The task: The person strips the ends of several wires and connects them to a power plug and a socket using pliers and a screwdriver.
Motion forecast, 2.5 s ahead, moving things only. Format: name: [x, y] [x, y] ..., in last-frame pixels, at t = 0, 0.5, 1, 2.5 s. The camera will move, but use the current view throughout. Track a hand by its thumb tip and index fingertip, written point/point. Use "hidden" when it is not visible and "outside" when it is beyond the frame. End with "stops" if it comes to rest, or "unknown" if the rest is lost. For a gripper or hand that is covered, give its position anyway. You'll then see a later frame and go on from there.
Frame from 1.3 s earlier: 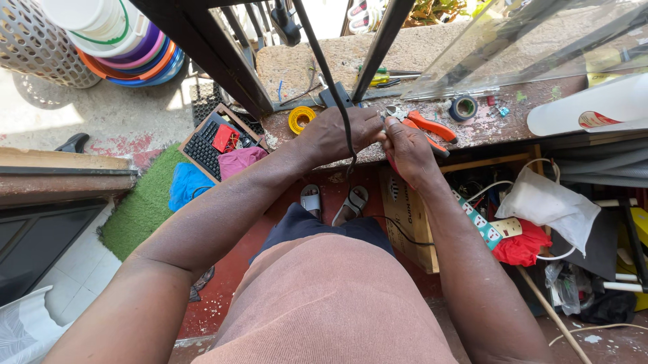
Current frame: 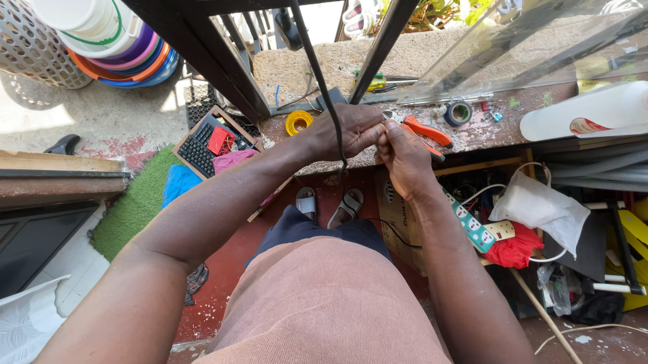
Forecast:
red-handled pliers: [386, 152] [386, 152] [386, 152] [410, 151]
short thin wire piece: [385, 122] [371, 161] [379, 150] hidden
left hand: [383, 131]/[369, 129] [357, 186]/[366, 179] [377, 151]/[388, 145] [376, 119]/[367, 113]
right hand: [392, 122]/[382, 138] [381, 152]/[382, 144] [375, 161]/[382, 156] [406, 178]/[393, 165]

